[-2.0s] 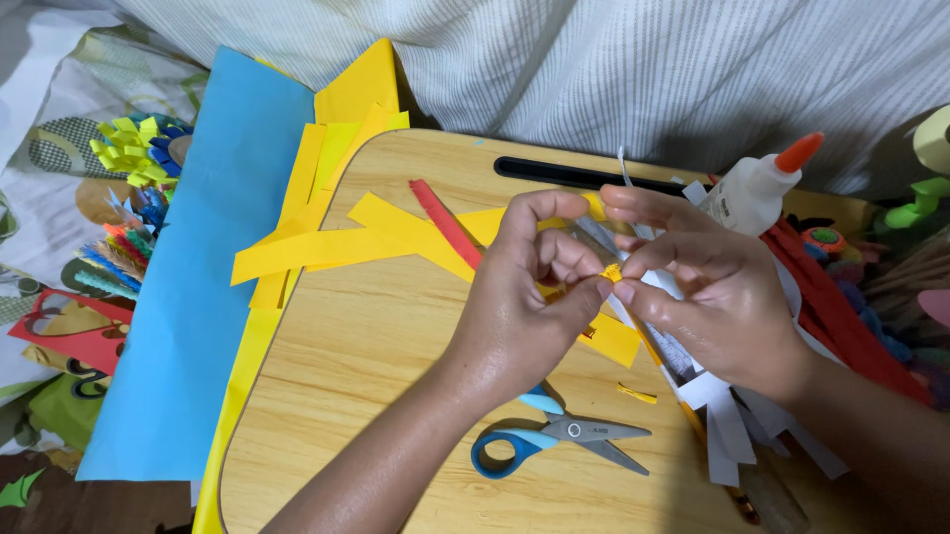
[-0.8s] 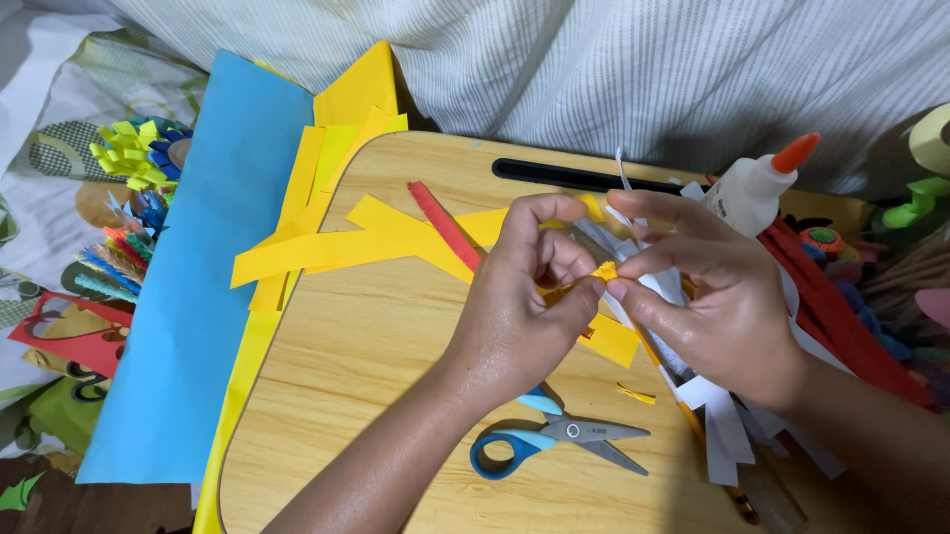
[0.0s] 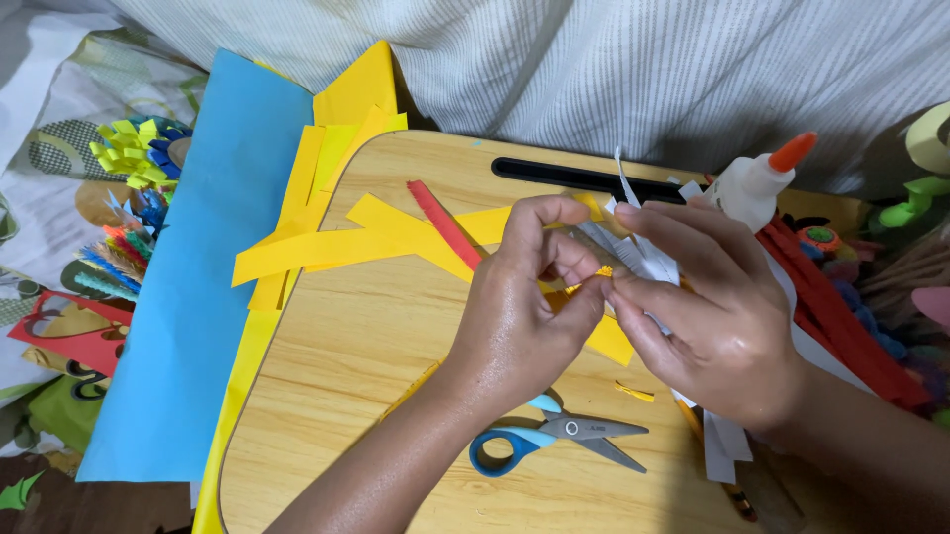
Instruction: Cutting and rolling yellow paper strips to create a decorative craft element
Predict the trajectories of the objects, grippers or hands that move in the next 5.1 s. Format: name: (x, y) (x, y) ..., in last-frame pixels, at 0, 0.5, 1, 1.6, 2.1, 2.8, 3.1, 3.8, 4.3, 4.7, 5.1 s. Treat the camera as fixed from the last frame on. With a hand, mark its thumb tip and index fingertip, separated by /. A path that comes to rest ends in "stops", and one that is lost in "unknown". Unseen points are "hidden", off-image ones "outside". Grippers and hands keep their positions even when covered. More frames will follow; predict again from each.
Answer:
fringed yellow paper strip: (603, 273) (596, 287) (599, 290) (573, 280) (413, 333) (568, 255) (565, 278) (562, 285) (566, 283) (573, 280) (566, 268)
left hand: (600, 284)/(582, 221) (592, 287)/(587, 223) (593, 292)/(584, 217) (592, 290)/(579, 211) (620, 287)/(653, 246) (544, 276)/(552, 230) (591, 288)/(593, 272) (609, 300)/(615, 295) (610, 282)/(608, 284) (616, 282)/(610, 273) (553, 271)/(542, 268)
right hand: (616, 278)/(622, 287) (602, 308)/(597, 274) (600, 302)/(601, 281) (602, 296)/(601, 265) (622, 310)/(584, 282) (603, 274)/(610, 247) (601, 295)/(593, 263) (616, 313)/(608, 274) (604, 286)/(615, 260) (611, 277)/(623, 262) (605, 269)/(621, 252)

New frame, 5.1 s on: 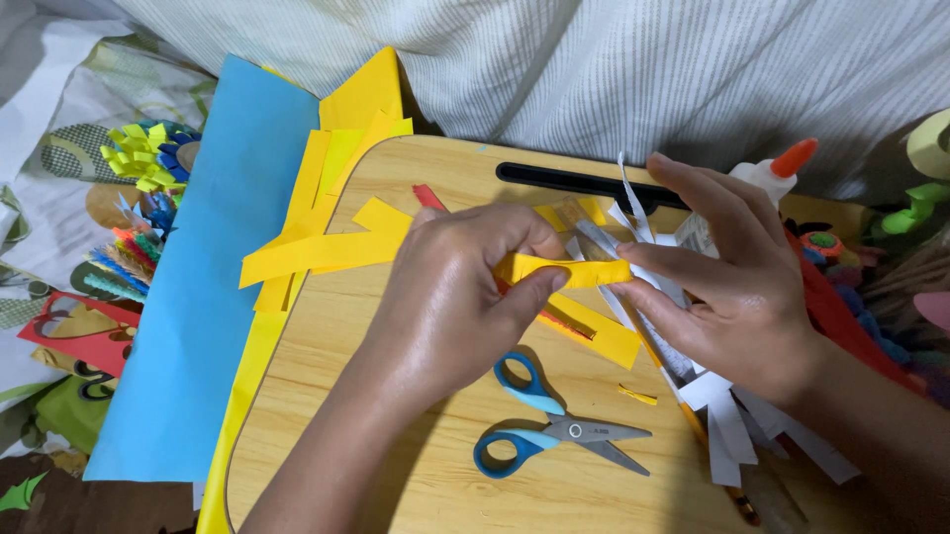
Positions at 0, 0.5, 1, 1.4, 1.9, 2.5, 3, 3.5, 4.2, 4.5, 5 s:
fringed yellow paper strip: (572, 271) (557, 282) (601, 297) (625, 308) (618, 291) (582, 284) (609, 292) (536, 374) (574, 370) (558, 364) (542, 365)
left hand: (559, 275)/(548, 271) (607, 294)/(600, 284) (598, 293)/(586, 299) (624, 301)/(611, 305) (620, 286)/(615, 297) (612, 291)/(612, 295) (607, 288)/(606, 291) (621, 303)/(631, 300) (634, 319)/(655, 310) (627, 297)/(633, 301) (618, 286)/(615, 287)
right hand: (610, 273)/(626, 256) (605, 298)/(612, 270) (606, 296)/(610, 277) (623, 329)/(631, 282) (608, 313)/(625, 265) (626, 291)/(623, 268) (615, 299)/(616, 272) (623, 330)/(628, 290) (648, 343)/(644, 308) (631, 325)/(633, 283) (616, 301)/(624, 274)

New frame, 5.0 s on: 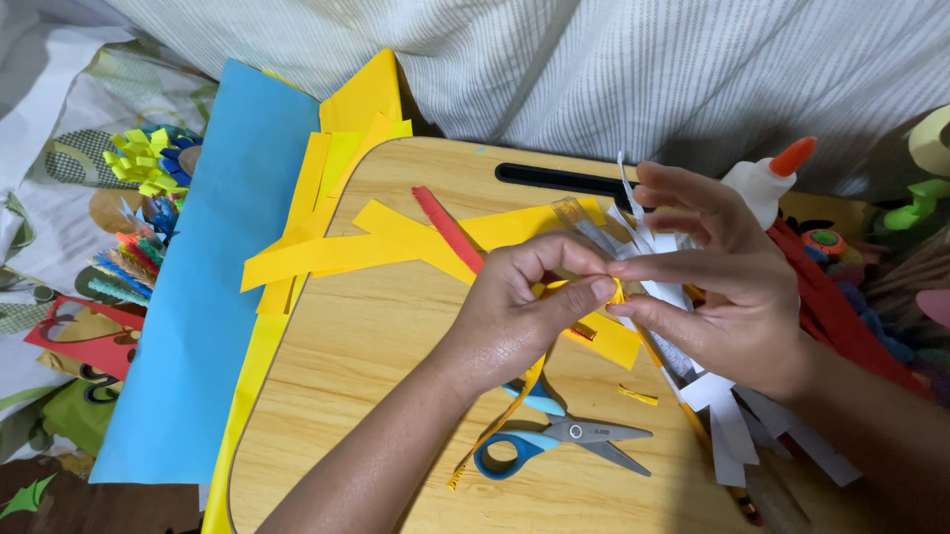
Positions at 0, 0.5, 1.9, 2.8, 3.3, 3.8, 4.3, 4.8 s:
fringed yellow paper strip: (537, 365) (565, 278) (591, 279) (562, 284) (575, 286) (586, 291) (594, 295) (582, 286)
left hand: (612, 285)/(610, 286) (610, 279)/(604, 279) (597, 287)/(590, 291) (590, 297)/(594, 293) (560, 281)/(560, 287) (574, 295)/(566, 298) (590, 301)/(569, 303) (583, 288)/(583, 292)
right hand: (612, 300)/(618, 273) (617, 282)/(615, 263) (624, 291)/(644, 270) (608, 303)/(669, 300) (607, 298)/(614, 289) (612, 305)/(631, 284) (616, 307)/(628, 288) (615, 308)/(609, 280)

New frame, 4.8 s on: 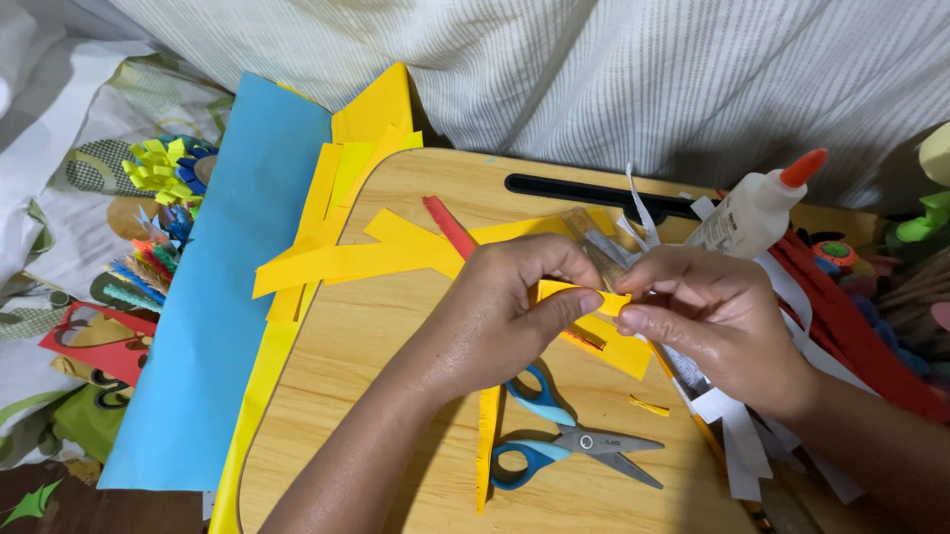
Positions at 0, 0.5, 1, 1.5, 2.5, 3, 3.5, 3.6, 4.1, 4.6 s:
fringed yellow paper strip: (594, 295) (611, 300) (619, 293) stops
left hand: (596, 297)/(596, 301) (606, 303)/(612, 300) (607, 294)/(611, 300) (613, 291)/(616, 294) (607, 279)/(601, 288) (605, 282)/(596, 288) (610, 290)/(599, 293) stops
right hand: (627, 317)/(621, 289) (621, 315)/(642, 300) (624, 305)/(625, 285) (624, 315)/(632, 294) (635, 301)/(635, 288) (634, 296)/(622, 283) (623, 310)/(633, 291) (623, 309)/(629, 291) (628, 305)/(630, 286) (623, 305)/(637, 293)

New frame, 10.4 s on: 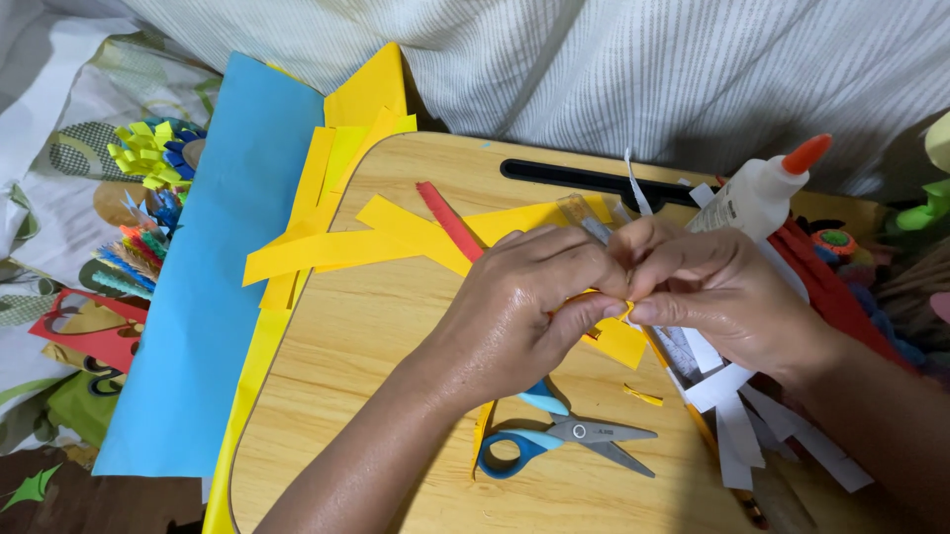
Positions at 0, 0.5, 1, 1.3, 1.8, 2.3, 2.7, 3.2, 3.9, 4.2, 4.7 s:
fringed yellow paper strip: (626, 307) (626, 305) (624, 302) (573, 289) (584, 283) (623, 302) (618, 298) (613, 288) (618, 304) (608, 290) (612, 286)
left hand: (622, 297)/(614, 302) (622, 301)/(610, 300) (617, 297)/(619, 301) (598, 291)/(598, 291) (619, 285)/(605, 284) (623, 294)/(615, 299) (619, 290)/(612, 297) (603, 282)/(600, 290) (616, 291)/(616, 294) (596, 291)/(592, 288) (601, 281)/(600, 284)
right hand: (633, 315)/(627, 306) (631, 312)/(632, 305) (627, 304)/(637, 290) (615, 303)/(631, 263) (629, 291)/(630, 277) (634, 304)/(646, 316) (626, 302)/(626, 310) (625, 300)/(622, 282) (627, 303)/(631, 318) (619, 298)/(612, 293) (627, 294)/(624, 289)

